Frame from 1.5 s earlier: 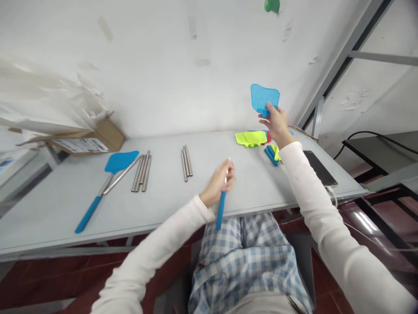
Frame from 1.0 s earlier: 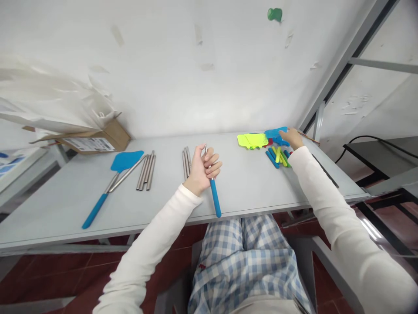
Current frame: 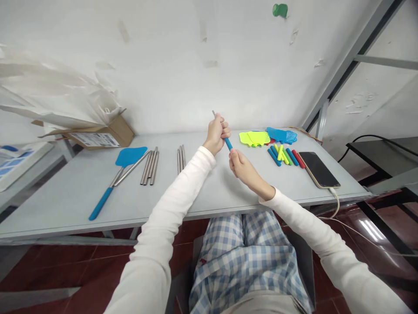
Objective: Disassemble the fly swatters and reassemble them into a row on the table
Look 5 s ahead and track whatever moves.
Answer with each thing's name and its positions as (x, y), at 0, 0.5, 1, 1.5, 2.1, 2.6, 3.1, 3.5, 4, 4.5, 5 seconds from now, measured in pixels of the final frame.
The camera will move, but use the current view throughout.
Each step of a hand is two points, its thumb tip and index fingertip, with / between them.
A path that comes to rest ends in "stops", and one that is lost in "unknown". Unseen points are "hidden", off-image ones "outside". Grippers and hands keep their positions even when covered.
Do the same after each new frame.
blue handle grip: (230, 147) (252, 159) (290, 154) hidden hidden hidden (293, 158) stops
metal rod: (219, 123) (190, 113) (183, 160) (173, 154) (191, 160) stops
blue swatter head: (131, 156) (131, 156) (131, 156) (131, 156) (131, 156) (134, 156) (97, 112) (242, 125) (263, 112) (272, 124) (280, 136)
blue handle grip: (101, 203) (101, 203) (101, 203) (101, 203) (108, 199) (112, 197) (120, 187) (224, 185) (235, 186) (227, 187) (226, 151)
metal rod: (117, 177) (117, 177) (117, 177) (117, 177) hidden hidden (114, 152) (233, 156) (243, 157) (227, 153) (208, 128)
long metal rod: (131, 169) (131, 169) (131, 169) (131, 169) (131, 169) (131, 169) (121, 170) stops
bunch of metal rods: (181, 159) (181, 159) (181, 159) (163, 156) (185, 160) stops
left hand: (219, 113)/(221, 122) (191, 93)/(188, 101) (196, 166)/(196, 149) (178, 163)/(179, 153) (134, 164)/(126, 164) (130, 176)/(123, 181) (125, 152)/(113, 152) (238, 150)/(237, 148) (249, 142)/(246, 155) (231, 133)/(225, 151) (212, 112)/(207, 126)
right hand: (229, 146)/(231, 160) (254, 165)/(255, 180) (287, 153)/(289, 151) (280, 156)/(278, 158) (278, 158)/(275, 159) (280, 160)/(277, 161) (232, 168)/(229, 170) (239, 124)/(238, 129) (267, 111)/(265, 115) unknown

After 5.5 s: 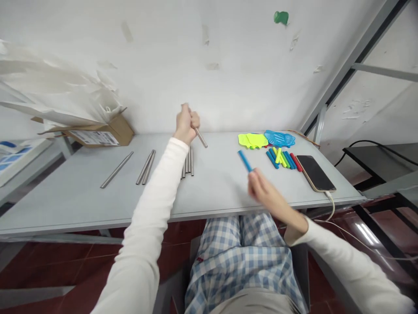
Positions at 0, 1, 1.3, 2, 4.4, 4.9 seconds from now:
blue handle grip: (246, 162) (285, 158) (292, 157) stops
metal rod: (195, 129) (189, 159) (172, 164) (152, 165) stops
long metal rod: (117, 169) (117, 169) (117, 169) (126, 158) (125, 167) (125, 167)
bunch of metal rods: (146, 167) (146, 167) (153, 158) (133, 164) stops
bunch of metal rods: (187, 163) (183, 155) (165, 157) (145, 164) (153, 155) (153, 155)
left hand: (197, 102)/(191, 115) (192, 159)/(195, 153) (174, 162)/(177, 155) (141, 159)/(120, 159) unknown
right hand: (247, 171)/(249, 184) (281, 152)/(281, 148) (255, 154)/(252, 155) (233, 160)/(233, 161) unknown

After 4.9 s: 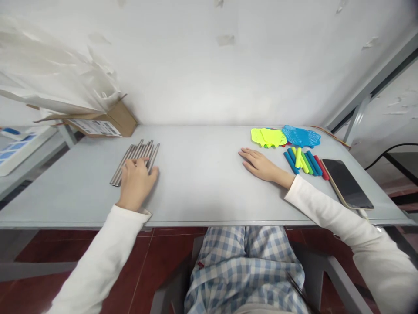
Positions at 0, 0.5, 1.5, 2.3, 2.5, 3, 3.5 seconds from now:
metal rod: (153, 158) (161, 160) (230, 151) stops
blue handle grip: (291, 162) (291, 162) (291, 162) (291, 167) (271, 157) (262, 153) (259, 152)
left hand: (157, 167)/(151, 159) (166, 163)/(165, 158) (238, 151)/(237, 150) (233, 146)/(237, 148) stops
right hand: (244, 163)/(238, 153) (247, 162)/(242, 155) (264, 155)/(265, 155) (283, 152)/(286, 153) (270, 156)/(268, 154) (259, 155)/(256, 152) (256, 154)/(252, 149)

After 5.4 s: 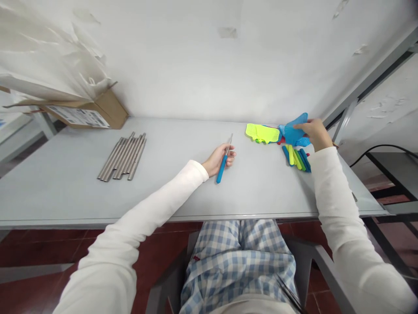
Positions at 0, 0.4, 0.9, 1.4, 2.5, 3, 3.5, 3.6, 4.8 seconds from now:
blue swatter head: (295, 130) (257, 126) (259, 122) (259, 124) (259, 124) (255, 126) (255, 125) (255, 125) hidden
metal rod: (229, 146) (237, 148) (238, 148) (239, 148) (238, 150) (235, 151) (235, 150) (235, 150) hidden
blue handle grip: (221, 170) (217, 174) (217, 174) (218, 174) (214, 178) (213, 179) (212, 178) (213, 176) hidden
left hand: (231, 146)/(232, 148) (240, 148)/(238, 156) (240, 149)/(240, 158) (239, 149)/(242, 157) (241, 148)/(243, 158) stops
right hand: (290, 125)/(295, 120) (262, 120)/(260, 126) (263, 118)/(261, 122) (263, 119)/(259, 124) (255, 129)/(255, 131) (251, 132)/(251, 135) (251, 133)/(251, 136) (250, 133)/(251, 135) (237, 149)/(234, 150)

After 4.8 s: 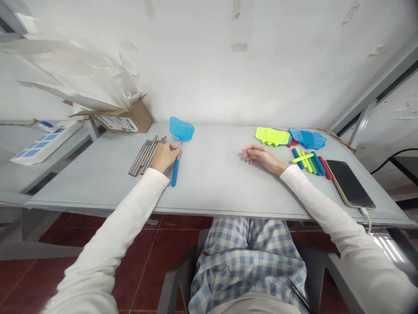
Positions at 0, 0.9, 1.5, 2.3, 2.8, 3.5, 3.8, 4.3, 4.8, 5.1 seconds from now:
yellow handle grip: (302, 158) (300, 160) (258, 146) (262, 143) (261, 145) (238, 160) (222, 165) (220, 168) stops
metal rod: hidden hidden (174, 124) (227, 140) (226, 140) (223, 142) (227, 144) (223, 144) (233, 149) (234, 148)
yellow swatter head: (274, 136) (274, 136) (274, 136) (274, 136) (274, 136) (274, 136) (273, 137) (257, 153) stops
right hand: (247, 151)/(243, 152) (294, 162)/(295, 160) (263, 157)/(260, 153) (265, 146)/(263, 143) (264, 149)/(260, 146) (267, 148)/(269, 137) (275, 145)/(273, 142) (252, 158)/(254, 152) (254, 158)/(265, 145) (250, 165)/(260, 147)

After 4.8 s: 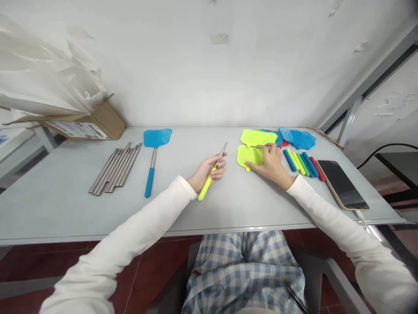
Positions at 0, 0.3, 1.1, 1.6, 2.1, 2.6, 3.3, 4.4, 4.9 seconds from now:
metal rod: (221, 155) (222, 153) (226, 152) (226, 153) (227, 152) (228, 153) (235, 159) (233, 160) (234, 155)
yellow swatter head: (250, 157) (249, 157) (244, 164) (246, 163) (246, 161) (251, 157) (260, 130) (261, 131) (266, 131)
left hand: (222, 156)/(227, 155) (223, 154)/(231, 152) (227, 156)/(231, 157) (228, 157)/(233, 157) (228, 157)/(232, 155) (228, 157)/(235, 156) (232, 164)/(241, 164) (233, 162)/(241, 164) (232, 159)/(238, 160)
right hand: (245, 163)/(256, 148) (241, 171)/(250, 149) (245, 167)/(249, 156) (248, 169)/(250, 150) (244, 174)/(249, 148) (251, 154)/(251, 146) (267, 127)/(263, 123) (265, 130)/(266, 124) (270, 135)/(267, 130)

